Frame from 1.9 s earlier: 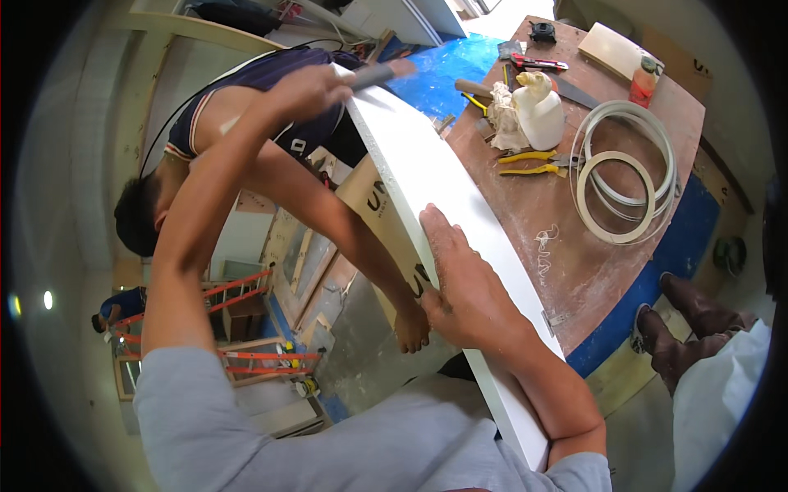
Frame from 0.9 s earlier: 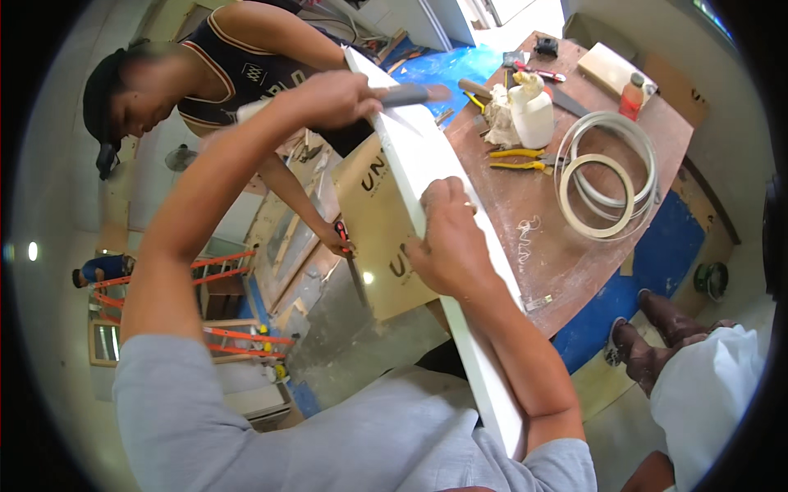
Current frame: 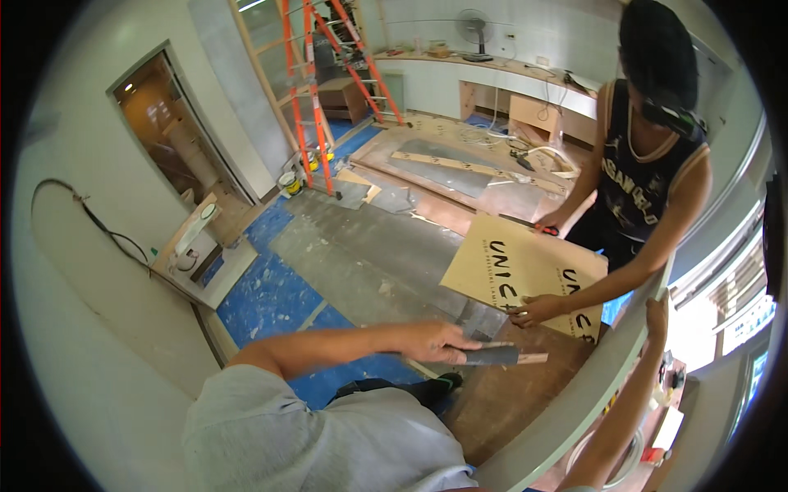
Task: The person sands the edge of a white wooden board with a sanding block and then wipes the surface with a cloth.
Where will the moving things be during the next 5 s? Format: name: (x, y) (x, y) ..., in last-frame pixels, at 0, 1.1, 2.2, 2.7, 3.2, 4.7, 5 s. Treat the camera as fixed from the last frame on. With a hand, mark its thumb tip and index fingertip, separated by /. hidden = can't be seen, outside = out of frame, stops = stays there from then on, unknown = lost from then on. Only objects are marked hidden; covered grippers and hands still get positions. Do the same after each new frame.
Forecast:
sanding block (wooden stick wrapped in dark sandpaper): (462, 355) (446, 375) (518, 345) (629, 312) (625, 320) (649, 279) (613, 336)
white wooden board with hinges: (597, 387) (611, 358) (580, 404) (584, 426) (589, 427) (575, 425) (582, 426)
left hand: (459, 363)/(479, 348) (451, 383)/(466, 371) (498, 353)/(526, 334) (622, 350)/(626, 343) (623, 340)/(634, 343) (647, 298)/(656, 293) (611, 348)/(628, 351)
right hand: (650, 302)/(663, 285) (649, 298)/(658, 296) (543, 428)/(585, 405) (550, 426)/(579, 416) (556, 430)/(582, 418) (546, 422)/(573, 411) (554, 427)/(579, 418)

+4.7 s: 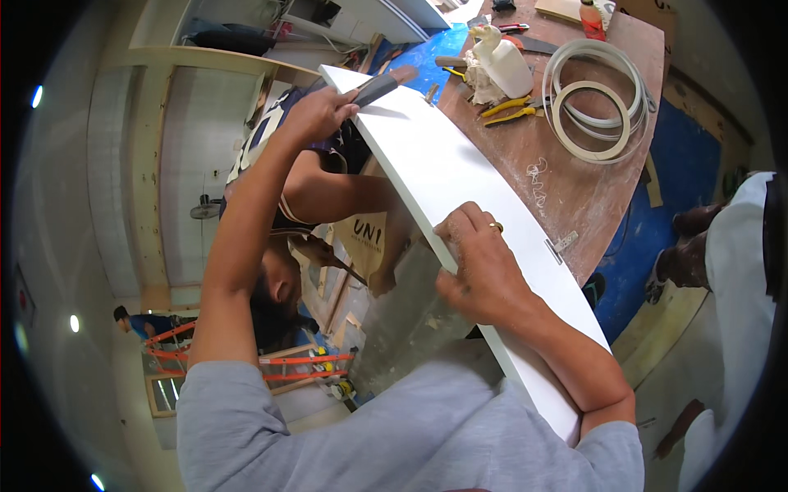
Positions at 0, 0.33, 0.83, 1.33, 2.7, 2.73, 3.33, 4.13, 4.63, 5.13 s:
sanding block (wooden stick wrapped in dark sandpaper): (335, 111) (351, 190) (359, 168) (339, 113) (352, 177) (353, 177) (303, 116) (351, 255) (360, 213) (306, 148)
white wooden board with hinges: (474, 221) (475, 213) (479, 201) (471, 210) (486, 203) (487, 203) (467, 198) (456, 186) (452, 193) (467, 210)
left hand: (355, 108)/(356, 90) (370, 186)/(381, 152) (379, 169)/(388, 136) (363, 117)/(367, 99) (381, 176)/(395, 147) (380, 169)/(394, 142) (299, 52)/(303, 45) (344, 232)/(342, 209) (417, 193)/(419, 160) (365, 143)/(368, 134)
right hand: (450, 273)/(443, 234) (458, 262)/(454, 224) (464, 255)/(460, 217) (460, 264)/(455, 225) (463, 258)/(456, 220) (464, 259)/(456, 221) (425, 195)/(412, 134) (451, 201)/(435, 142) (488, 280)/(476, 204) (480, 288)/(468, 229)

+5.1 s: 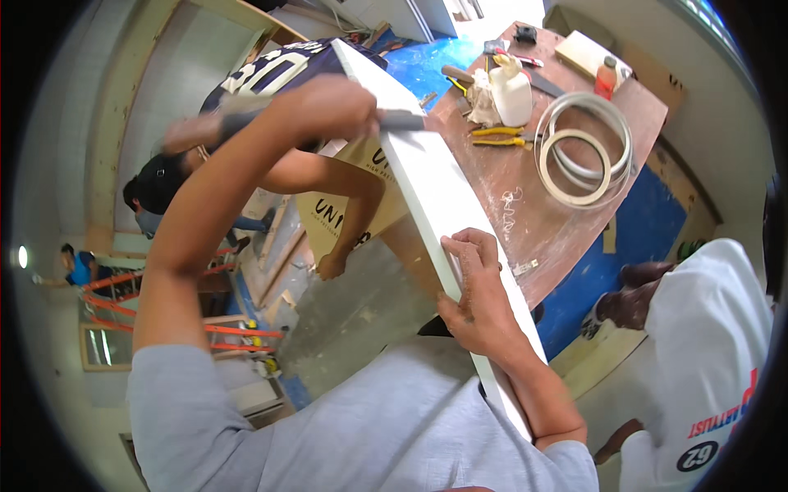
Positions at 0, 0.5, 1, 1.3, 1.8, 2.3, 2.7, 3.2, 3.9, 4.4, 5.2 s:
sanding block (wooden stick wrapped in dark sandpaper): (308, 121) (320, 97) (314, 92) (339, 196) (325, 134) (317, 82) (317, 95) (315, 121) (318, 79) (326, 87) (321, 58)
white wooden board with hinges: (456, 221) (464, 237) (457, 239) (468, 238) (467, 238) (459, 234) (455, 214) (446, 197) (438, 174) stops
left hand: (369, 132)/(372, 124) (364, 113)/(364, 105) (362, 107)/(362, 98) (376, 203)/(393, 184) (361, 146)/(375, 128) (349, 93)/(350, 85) (349, 103)/(358, 90) (348, 125)/(365, 108) (340, 84)/(354, 69) (349, 90)/(359, 76) (333, 64)/(338, 52)
right hand: (452, 296)/(452, 239) (440, 302)/(441, 256) (437, 301)/(437, 259) (440, 295)/(444, 255) (438, 296)/(438, 257) (434, 303)/(434, 261) (432, 306)/(429, 241) (437, 310)/(435, 237) (444, 317)/(441, 241) (442, 315)/(437, 240) (440, 322)/(431, 247)

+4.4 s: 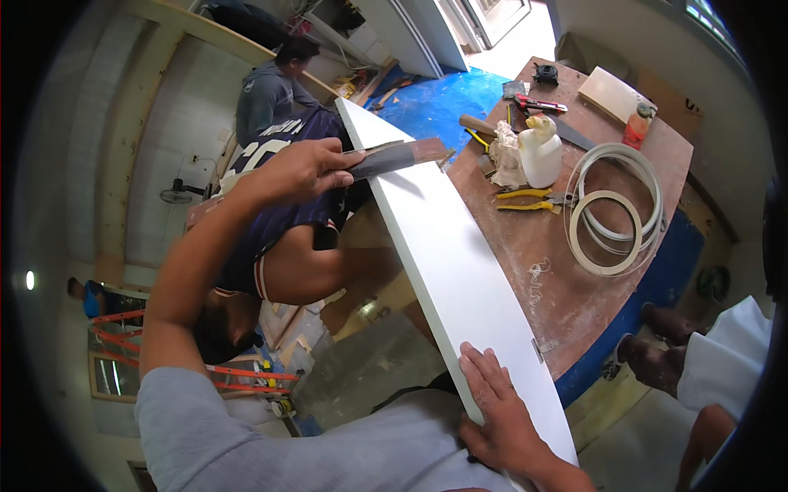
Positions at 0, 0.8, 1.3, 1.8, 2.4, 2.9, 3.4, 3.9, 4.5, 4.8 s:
sanding block (wooden stick wrapped in dark sandpaper): (323, 171) (314, 129) (307, 152) (316, 109) (318, 161) (307, 109) (307, 106) (301, 116) (284, 127) (305, 106)
left hand: (349, 174)/(359, 154) (329, 136)/(333, 120) (323, 152)/(330, 132) (338, 95)/(346, 80) (335, 165)/(349, 140) (334, 117)/(332, 107) (335, 103)/(333, 92) (331, 116)/(334, 102) (313, 129)/(319, 115) (334, 107)/(333, 97)

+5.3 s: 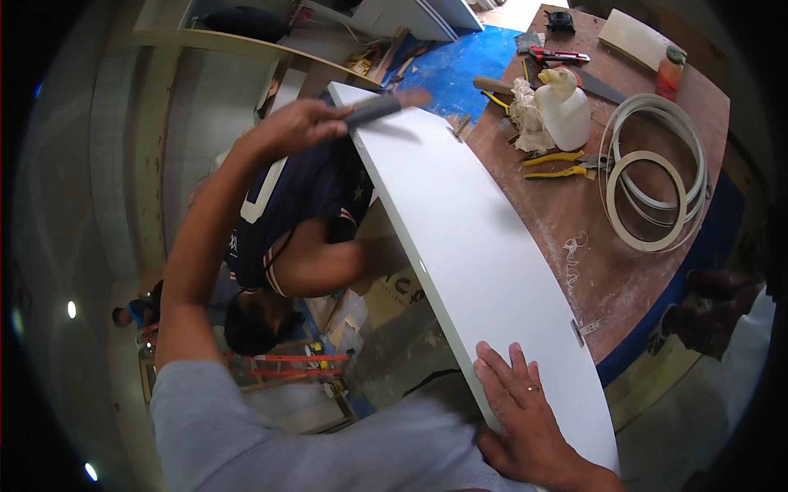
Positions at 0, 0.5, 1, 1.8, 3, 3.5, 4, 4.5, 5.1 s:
sanding block (wooden stick wrapped in dark sandpaper): (314, 132) (296, 145) (294, 72) (290, 97) (303, 153) (314, 127) (326, 138) (329, 199) (328, 224)
white wooden board with hinges: (486, 261) (485, 259) (479, 253) (482, 246) (474, 271) (476, 284) (481, 282) (484, 282) (501, 303)
left hand: (339, 134)/(347, 112) (329, 139)/(339, 116) (317, 69)/(318, 62) (325, 88)/(329, 73) (332, 152)/(341, 128) (345, 118)/(346, 99) (357, 138)/(361, 116) (359, 204)/(369, 176) (354, 227)/(373, 190)
right hand: (484, 436)/(477, 362) (482, 433)/(473, 357) (491, 428)/(469, 362) (493, 426)/(475, 353) (479, 430)/(468, 356) (483, 427)/(468, 357) (496, 425)/(478, 352) (495, 420)/(479, 348) (481, 417)/(470, 349)

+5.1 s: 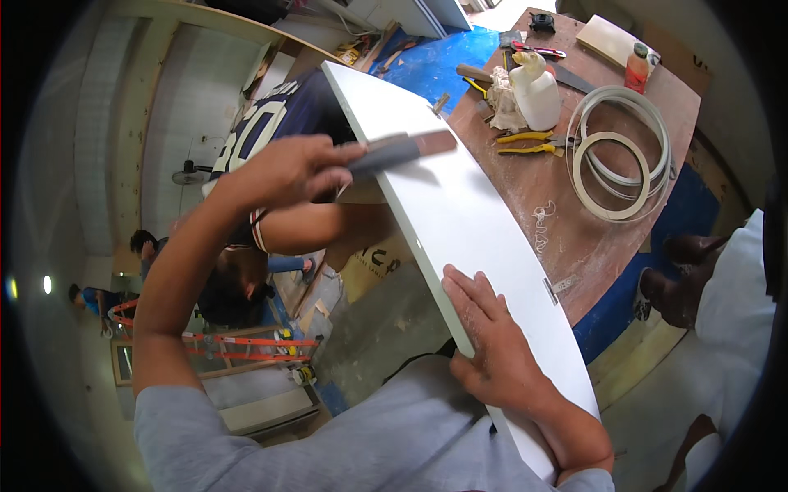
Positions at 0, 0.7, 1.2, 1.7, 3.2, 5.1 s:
sanding block (wooden stick wrapped in dark sandpaper): (318, 172) (300, 180) (326, 227) (371, 197) (357, 200) (329, 178)
white wooden board with hinges: (474, 240) (459, 225) (454, 193) (465, 188) (458, 217) (464, 237)
left hand: (341, 174)/(360, 145) (284, 130)/(306, 146) (306, 210)/(319, 187) (348, 184)/(368, 162) (319, 174)/(356, 145) (331, 183)/(355, 156)
right hand: (460, 359)/(447, 282) (417, 248)/(407, 174) (360, 126)/(350, 87) (346, 102)/(348, 86) (451, 347)/(427, 268) (437, 347)/(429, 328)

